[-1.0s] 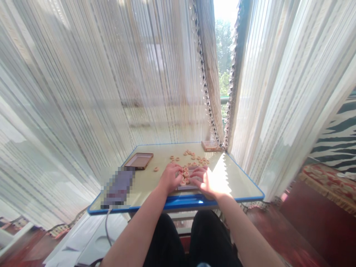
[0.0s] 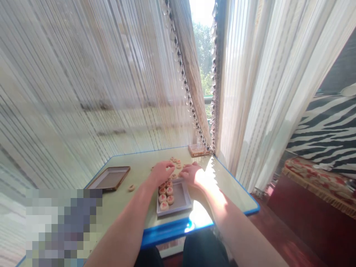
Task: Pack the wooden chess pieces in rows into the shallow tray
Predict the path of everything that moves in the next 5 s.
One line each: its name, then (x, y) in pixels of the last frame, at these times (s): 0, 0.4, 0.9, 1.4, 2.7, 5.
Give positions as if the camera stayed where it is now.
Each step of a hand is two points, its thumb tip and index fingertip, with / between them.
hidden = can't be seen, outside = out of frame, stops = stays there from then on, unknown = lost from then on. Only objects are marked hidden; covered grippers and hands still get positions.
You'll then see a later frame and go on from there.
round wooden chess piece: hidden hidden hidden (189, 170) (170, 203) (162, 212)
left hand: (174, 168)/(175, 169) (176, 170)/(178, 170) (175, 170)/(176, 170) (174, 170)/(176, 171) (170, 173)/(172, 174) (154, 206)/(158, 208)
right hand: (182, 173)/(181, 177) (188, 171)/(184, 171) (189, 171)/(187, 170) (190, 171)/(187, 169) (170, 206)/(172, 206) (171, 218)/(167, 217)

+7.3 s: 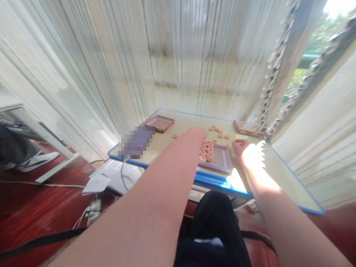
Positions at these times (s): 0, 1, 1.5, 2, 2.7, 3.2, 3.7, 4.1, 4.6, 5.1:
round wooden chess piece: hidden hidden hidden hidden (228, 142) (218, 150) (217, 159) (217, 161) (213, 162) (210, 162)
right hand: (236, 144)/(235, 142) (234, 142)/(236, 142) (233, 141)/(233, 139) (231, 140)/(232, 137) (231, 140)/(230, 139) (217, 151)/(217, 149) (221, 157)/(217, 157) (220, 162)/(217, 159) (219, 164)/(214, 160) (215, 164)/(214, 159)

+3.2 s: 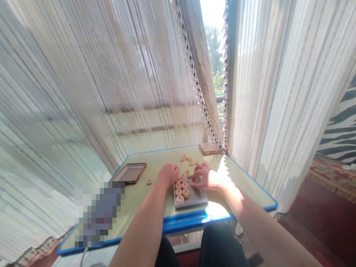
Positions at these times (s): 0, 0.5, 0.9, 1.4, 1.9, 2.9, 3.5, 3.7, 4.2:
round wooden chess piece: (194, 182) (196, 193) (196, 197) (194, 199) (191, 200) (190, 197) stops
left hand: (176, 170)/(178, 175) (177, 169)/(178, 175) (177, 170)/(178, 175) (178, 170)/(179, 174) (179, 170)/(180, 175) (179, 170)/(180, 175) (174, 167)/(177, 165) (175, 167)/(177, 167) (175, 167)/(178, 169)
right hand: (194, 185)/(193, 182) (199, 189)/(195, 190) (199, 196)/(195, 193) (198, 198)/(194, 195) (195, 200)/(193, 195) (195, 201)/(194, 192) (197, 175)/(193, 176) (196, 173)/(193, 175) (198, 167)/(194, 166)

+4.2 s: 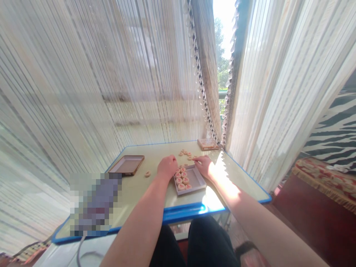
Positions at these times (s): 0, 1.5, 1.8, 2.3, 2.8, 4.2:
round wooden chess piece: hidden hidden hidden (183, 156) (181, 157) (191, 171)
left hand: (173, 160)/(176, 162) (172, 155)/(175, 160) (173, 153)/(176, 159) (180, 163)/(181, 159) (178, 160)/(181, 157) (174, 159)/(180, 154)
right hand: (196, 161)/(192, 160) (191, 153)/(190, 153) (188, 157)/(185, 155) (184, 160)/(182, 154) (181, 159)/(179, 155) (193, 173)/(192, 172)

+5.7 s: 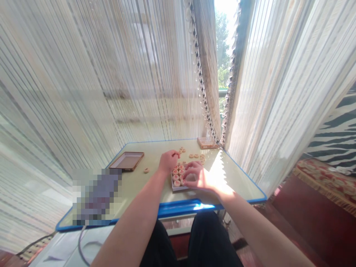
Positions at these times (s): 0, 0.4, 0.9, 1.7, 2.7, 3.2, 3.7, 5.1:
left hand: (176, 156)/(180, 158) (176, 156)/(180, 157) (176, 156)/(180, 158) (171, 156)/(174, 157) (166, 162)/(172, 158) (167, 160)/(170, 156) (170, 164)/(175, 158) (171, 161)/(176, 158)

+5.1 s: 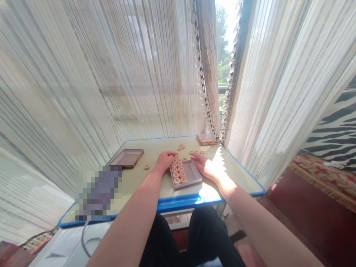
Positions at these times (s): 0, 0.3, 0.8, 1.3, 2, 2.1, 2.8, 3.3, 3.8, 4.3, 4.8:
right hand: (196, 161)/(191, 153) (194, 158)/(189, 156) (188, 153)/(186, 149) (196, 154)/(191, 152) (195, 156)/(190, 149) (194, 156)/(190, 146) (198, 153)/(194, 152) (198, 152)/(195, 153) (196, 151)/(194, 150) (192, 153)/(189, 153) (188, 154)/(183, 152)

